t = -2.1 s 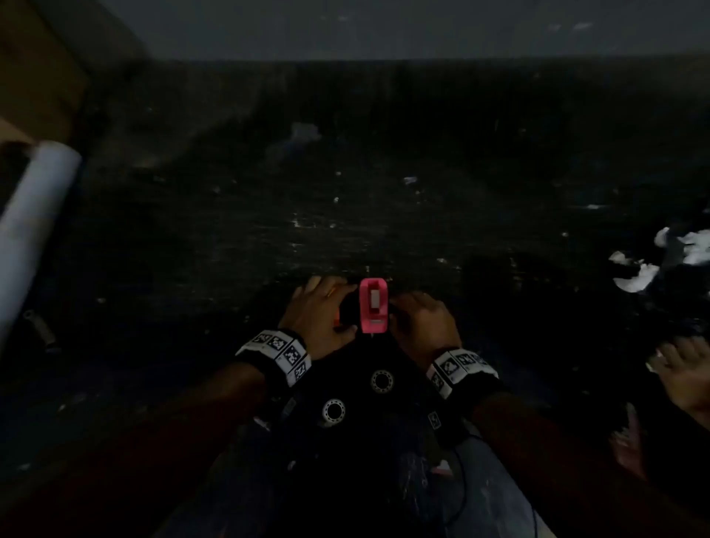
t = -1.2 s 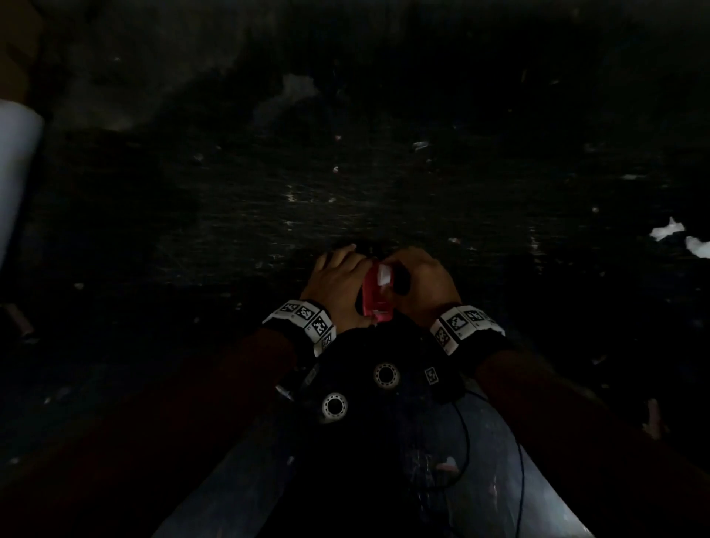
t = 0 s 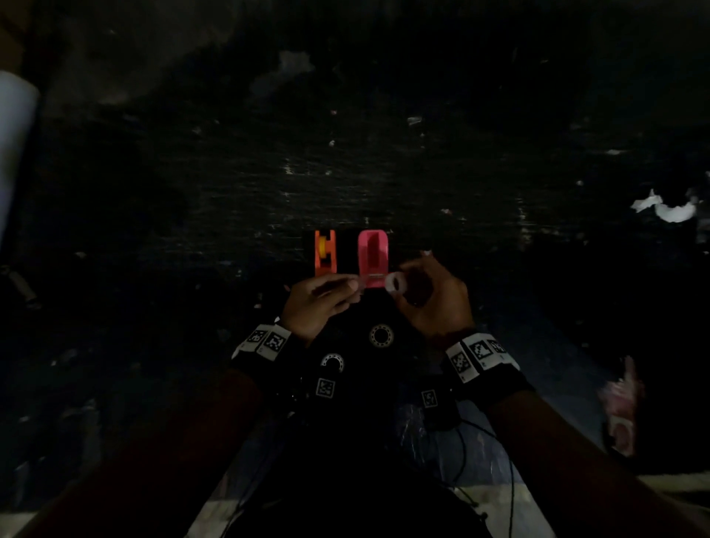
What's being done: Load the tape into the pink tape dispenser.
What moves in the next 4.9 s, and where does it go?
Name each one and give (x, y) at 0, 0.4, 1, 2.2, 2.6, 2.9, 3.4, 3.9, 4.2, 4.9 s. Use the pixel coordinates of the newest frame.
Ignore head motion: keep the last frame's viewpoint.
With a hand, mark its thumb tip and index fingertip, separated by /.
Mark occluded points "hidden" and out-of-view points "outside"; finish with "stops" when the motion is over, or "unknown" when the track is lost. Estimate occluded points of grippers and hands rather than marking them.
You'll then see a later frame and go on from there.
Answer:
small whitish tape roll: (395, 284) (422, 317) hidden hidden hidden hidden hidden hidden hidden hidden
clear tape roll with printed core: (382, 335) (382, 335) (373, 319) (372, 292) (383, 276) (385, 261) (377, 245) (374, 244) (375, 246) (373, 252)
small translucent tape spindle: (357, 288) (353, 301) (340, 306) (362, 292) hidden hidden hidden hidden hidden hidden
left hand: (352, 282)/(358, 277) (345, 298)/(349, 290) (329, 306)/(334, 297) (361, 293)/(362, 283) (367, 274)/(374, 268) (374, 282)/(371, 231) (372, 283)/(367, 227) (373, 281)/(368, 227) stops
right hand: (392, 293)/(400, 275) (416, 336)/(418, 305) (375, 333)/(374, 312) (380, 294)/(379, 280) (382, 267)/(388, 264) (382, 254)/(389, 249) (373, 237)/(384, 236) (369, 236)/(379, 237) (369, 240)/(376, 239) (375, 264)/(375, 248)

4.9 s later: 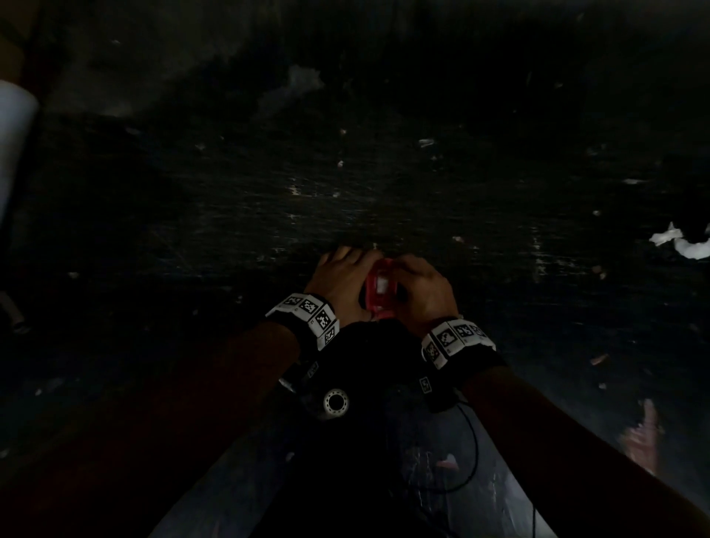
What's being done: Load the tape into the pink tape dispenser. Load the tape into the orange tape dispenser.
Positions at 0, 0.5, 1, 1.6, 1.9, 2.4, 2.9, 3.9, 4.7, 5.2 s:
clear tape roll with printed core: (336, 402) (336, 402) (336, 402) (336, 402) (336, 402) (336, 402) (336, 402) (336, 402) (340, 398) (342, 343)
yellow tape roll: (328, 277) (328, 277) (328, 277) (328, 277) (328, 277) (346, 283) (357, 292) (316, 355) (315, 387) (315, 387)
orange tape dispenser body: (334, 286) (334, 286) (334, 286) (334, 286) (328, 287) (352, 299) (365, 308) (376, 329) (380, 354) (361, 369)
orange tape dispenser side plate: (324, 288) (324, 288) (324, 288) (324, 288) (317, 289) (332, 300) (270, 357) (242, 394) stops
left hand: (386, 315)/(380, 257) (380, 318)/(379, 261) (379, 318)/(379, 261) (338, 331)/(341, 250) (325, 325)/(334, 258) (343, 340)/(340, 254) (287, 385)/(286, 310) (324, 362)/(329, 336) (345, 413)/(342, 403) (329, 356)/(334, 336)
right hand: (384, 297)/(384, 279) (392, 312)/(391, 311) (387, 324)/(397, 324) (386, 316)/(391, 306) (376, 308)/(390, 297) (358, 314)/(363, 267) (364, 321)/(373, 274) (375, 341)/(383, 294) (380, 365)/(386, 313) (360, 379)/(364, 325)

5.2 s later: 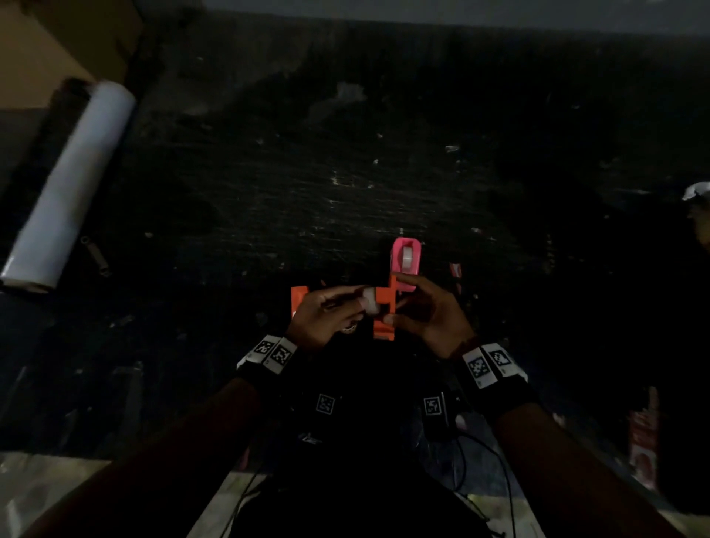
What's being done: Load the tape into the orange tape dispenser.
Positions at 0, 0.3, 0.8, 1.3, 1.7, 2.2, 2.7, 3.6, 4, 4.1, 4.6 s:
clear tape roll with printed core: (369, 301) (363, 299) (366, 294) (373, 294) (377, 301) (374, 294) (379, 289) (382, 285) stops
orange tape dispenser side plate: (298, 301) (298, 301) (298, 301) (298, 301) (298, 301) (298, 301) (300, 309) (359, 293) (364, 295) (367, 294) (372, 291)
left hand: (359, 303)/(364, 291) (353, 298)/(359, 289) (359, 281)/(365, 285) (366, 278)/(369, 293) (369, 284)/(374, 296) (365, 278)/(366, 292) (307, 344)/(305, 278) (360, 333)/(363, 261) (362, 333)/(366, 260) (362, 334)/(368, 260) (369, 333)/(373, 259)
right hand: (385, 323)/(391, 277) (379, 321)/(386, 277) (378, 319)/(382, 273) (375, 316)/(380, 272) (381, 295)/(380, 279) (378, 321)/(381, 274) (381, 315)/(386, 269) (384, 313)/(389, 268) stops

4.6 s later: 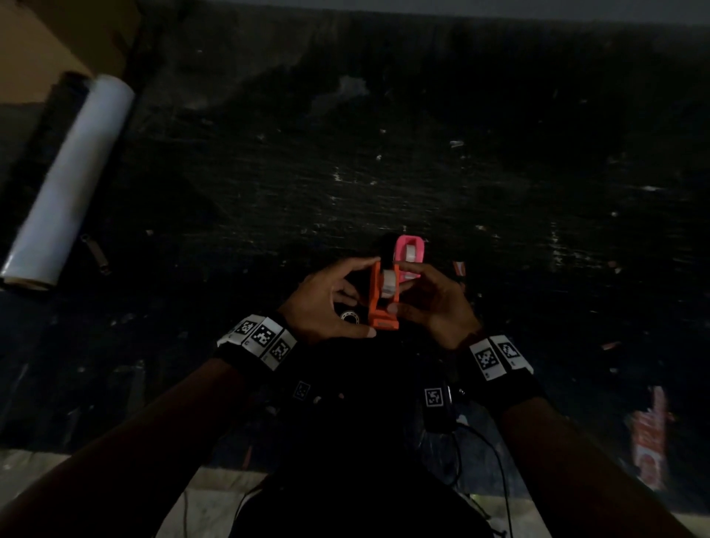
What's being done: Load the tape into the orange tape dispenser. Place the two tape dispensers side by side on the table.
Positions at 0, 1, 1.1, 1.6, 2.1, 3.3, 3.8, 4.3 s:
small whitish tape roll: hidden hidden hidden hidden (447, 312) (449, 319) (385, 275) (320, 257)
clear tape roll with printed core: (388, 284) (369, 253) (368, 252) (369, 251) (369, 253) (369, 253) (369, 253) hidden
yellow tape roll: (349, 319) (349, 319) (349, 319) (349, 319) (349, 319) (349, 321) (349, 311) (288, 263)
orange tape dispenser body: (386, 296) (367, 256) stops
orange tape dispenser side plate: (375, 292) (360, 257) (360, 256) (361, 256) (361, 258) (359, 258) (359, 258) hidden
left hand: (372, 334)/(376, 258) (359, 288)/(368, 229) (359, 287)/(370, 227) (362, 286)/(369, 237) (355, 286)/(377, 235) (350, 339)/(353, 312) (346, 330)/(350, 307) (292, 273)/(285, 255)
right hand: (390, 311)/(395, 269) (374, 265)/(376, 239) (373, 264)/(376, 238) (374, 262)/(375, 249) (370, 288)/(373, 286) (438, 341)/(450, 314) (386, 296)/(387, 277) (320, 267)/(321, 255)

